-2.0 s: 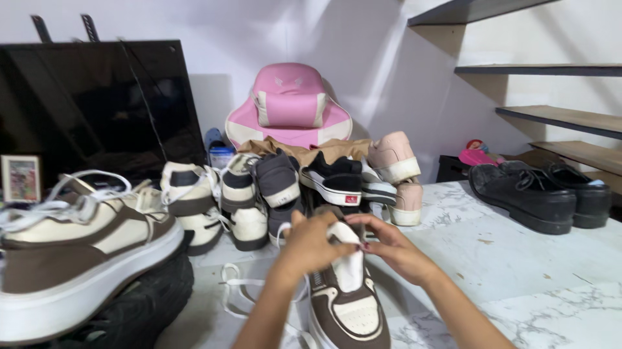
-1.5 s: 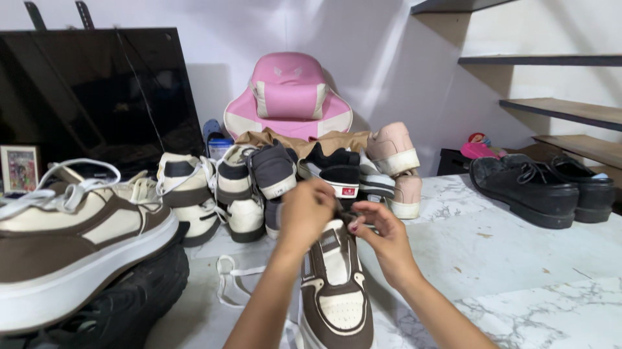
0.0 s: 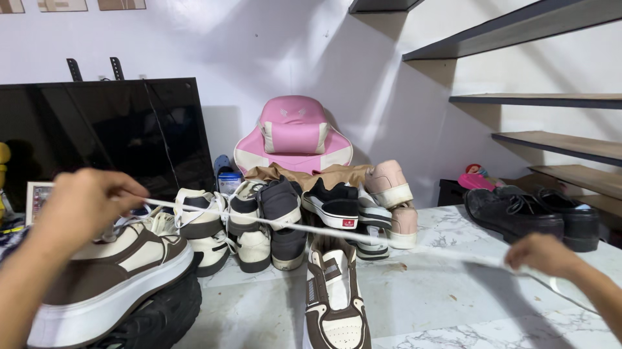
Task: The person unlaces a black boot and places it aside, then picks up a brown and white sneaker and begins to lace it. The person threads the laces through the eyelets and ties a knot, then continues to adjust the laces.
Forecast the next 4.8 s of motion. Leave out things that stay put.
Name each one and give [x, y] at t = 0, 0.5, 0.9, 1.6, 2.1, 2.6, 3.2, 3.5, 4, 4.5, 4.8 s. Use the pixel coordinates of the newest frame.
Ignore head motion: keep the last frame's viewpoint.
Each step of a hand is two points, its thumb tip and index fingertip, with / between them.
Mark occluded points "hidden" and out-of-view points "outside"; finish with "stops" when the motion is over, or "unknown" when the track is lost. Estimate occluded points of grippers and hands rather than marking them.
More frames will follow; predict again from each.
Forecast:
brown and white sneaker: [335, 299] [335, 299] [335, 299] [339, 315] [342, 311] [342, 311] [342, 319] [340, 317] [343, 319] [347, 316] [347, 316]
white shoelace: [340, 235] [329, 285] [311, 311] [306, 317] [363, 290] [361, 340] [362, 345] [363, 344] [364, 343] [370, 337] [370, 330]
left hand: [143, 200]/[145, 193] [330, 255]/[338, 247] [273, 235]/[274, 227] [277, 252]/[281, 236] [298, 260]/[303, 253] [330, 283]/[334, 275] [341, 300]/[344, 291] [346, 298]/[346, 289] [338, 290]/[339, 281] [350, 272]/[349, 269] [361, 275]/[358, 267]
right hand: [512, 263]/[505, 261] [332, 265]/[318, 250] [345, 260]/[337, 258] [331, 317]/[326, 295] [379, 279]/[371, 281] [365, 273]/[362, 268] [364, 306]/[356, 293] [362, 300]/[353, 290] [367, 295]/[352, 288] [360, 264]/[355, 261] [373, 263]/[367, 264]

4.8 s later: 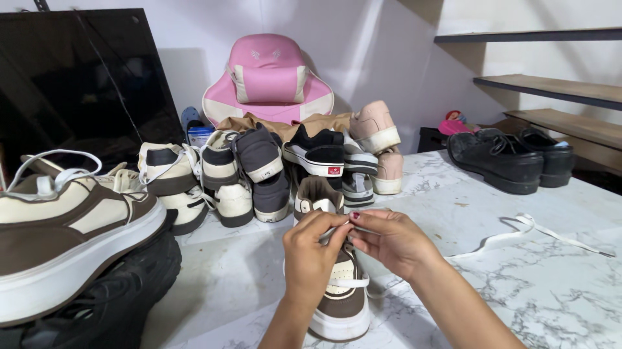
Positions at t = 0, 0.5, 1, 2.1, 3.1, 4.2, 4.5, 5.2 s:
brown and white sneaker: [330, 264] [337, 266] [339, 265] [319, 252] [323, 242] [325, 257] stops
white shoelace: [358, 282] [361, 276] [359, 282] [332, 269] [324, 207] [316, 255] [321, 216] [305, 241]
left hand: [347, 228]/[345, 219] [339, 244]/[341, 234] [343, 247]/[345, 237] [300, 220]/[305, 216] [360, 267]/[364, 262] [267, 166]/[279, 160] [238, 174]/[247, 164] [289, 220]/[295, 202]
right hand: [360, 216]/[353, 218] [373, 240]/[367, 231] [360, 248]/[365, 239] [322, 243]/[323, 218] [335, 161]/[333, 163] [320, 201]/[310, 177] [347, 193]/[337, 195] [331, 241]/[328, 236]

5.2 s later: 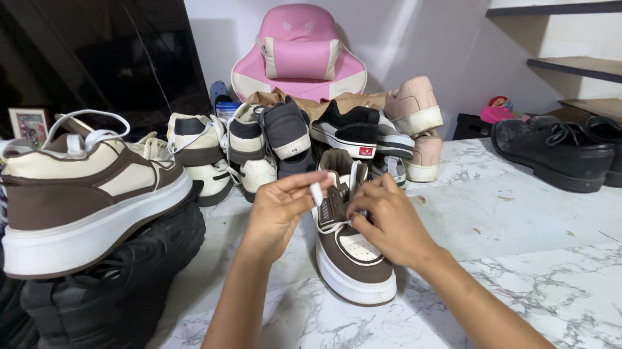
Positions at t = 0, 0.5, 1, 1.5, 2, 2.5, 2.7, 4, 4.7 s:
brown and white sneaker: [352, 235] [351, 234] [353, 233] [353, 234] [358, 244] [349, 249] [344, 232] [340, 227] [341, 225]
white shoelace: [328, 218] [324, 224] [329, 224] [330, 231] [333, 248] [338, 251] [341, 235] [369, 247] [363, 244]
left hand: [313, 196]/[320, 177] [311, 201]/[326, 189] [324, 214]/[338, 200] [329, 224]/[330, 218] [338, 234]/[340, 230] [329, 237]/[327, 225] [324, 227]/[321, 217] [325, 219]/[325, 216] [328, 216]/[323, 216]
right hand: [355, 220]/[352, 215] [351, 214]/[344, 218] [353, 216]/[345, 220] [353, 229]/[345, 223] [357, 231]/[350, 230] [353, 239]/[343, 239] [345, 227]/[338, 228] [336, 230]/[338, 233] [333, 229]/[333, 232]

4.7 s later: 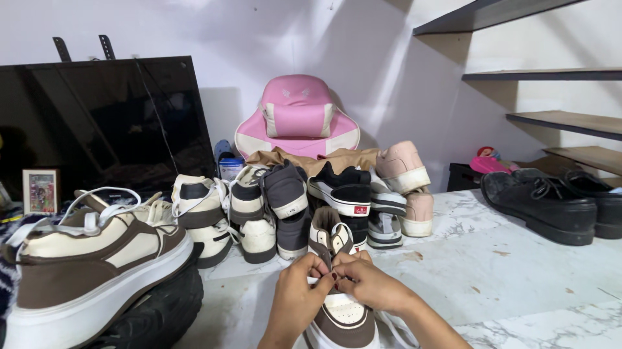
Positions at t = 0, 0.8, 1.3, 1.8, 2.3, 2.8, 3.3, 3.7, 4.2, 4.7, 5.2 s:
brown and white sneaker: [340, 289] [338, 296] [338, 291] [340, 290] [331, 298] [331, 298] [331, 298] [331, 298] [327, 306] [328, 299] [333, 311]
white shoelace: [364, 302] [354, 286] [363, 291] [355, 218] [345, 277] [341, 237] [323, 194] [325, 197] [314, 240] [324, 244] [328, 257]
left hand: [328, 275]/[323, 275] [327, 276]/[315, 285] [328, 275]/[317, 283] [333, 277]/[321, 279] [334, 256]/[329, 255] [315, 223]/[320, 226] [295, 121]/[302, 111] [318, 130]/[320, 131] [333, 290]/[334, 279] [325, 255]/[332, 252] [321, 269]/[327, 251]
right hand: [334, 287]/[334, 289] [352, 241]/[345, 234] [339, 276]/[334, 271] [404, 94]/[403, 92] [364, 206]/[347, 191] [362, 171]/[353, 168] [335, 94]/[327, 85] [332, 124]/[325, 114] [348, 246]/[341, 240] [350, 265]/[342, 255] [354, 286]/[348, 272]

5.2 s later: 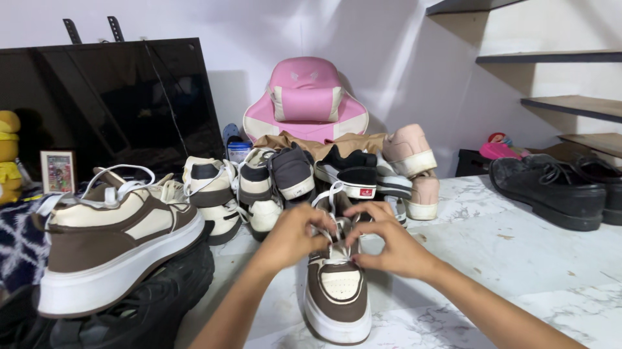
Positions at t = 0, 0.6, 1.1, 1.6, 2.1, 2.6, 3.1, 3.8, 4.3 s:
brown and white sneaker: [337, 273] [333, 273] [335, 261] [334, 267] [316, 265] [313, 270] [313, 269] [315, 265] [317, 264]
white shoelace: [333, 233] [330, 236] [332, 228] [327, 220] [321, 227] [316, 225] [322, 223] [326, 246] [325, 237]
left hand: [327, 244]/[332, 228] [328, 260]/[329, 261] [341, 248]/[342, 243] [338, 234]/[331, 230] [318, 215]/[314, 210] [328, 264]/[332, 255] [318, 255]/[323, 252] [321, 253]/[331, 236] [322, 240]/[325, 235]
right hand: [358, 259]/[352, 247] [354, 252]/[350, 250] [355, 251]/[352, 246] [357, 234]/[349, 210] [348, 251]/[342, 239] [338, 252]/[334, 243] [339, 257]/[337, 243] [338, 258]/[334, 250] [339, 258]/[337, 253]

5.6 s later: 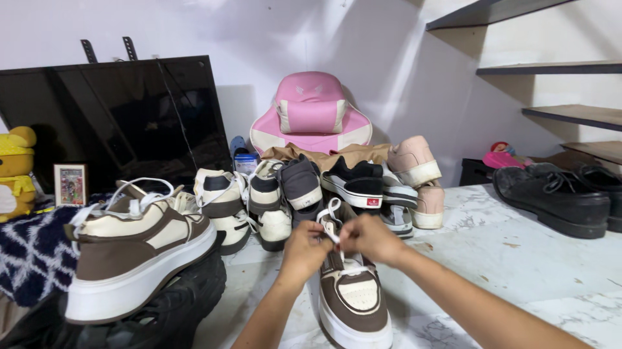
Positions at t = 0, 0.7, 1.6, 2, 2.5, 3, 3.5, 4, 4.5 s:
brown and white sneaker: [350, 281] [359, 276] [364, 254] stops
white shoelace: [335, 238] [337, 232] [318, 209] [310, 195] [357, 193] [356, 175] [360, 184] [338, 155] [343, 145]
left hand: [329, 240]/[320, 228] [340, 234]/[331, 214] [292, 149]/[299, 142] [280, 127]/[285, 121] [316, 196]/[306, 178] [323, 194]/[318, 196] [309, 180]/[305, 183] [299, 45]/[301, 46] [348, 174]/[352, 168]
right hand: [342, 246]/[342, 246] [360, 223]/[347, 213] [329, 229]/[335, 225] [328, 196]/[328, 198] [353, 110]/[345, 117] [362, 96]/[349, 104] [352, 108]/[338, 119] [320, 74]/[309, 82] [331, 42]/[324, 49]

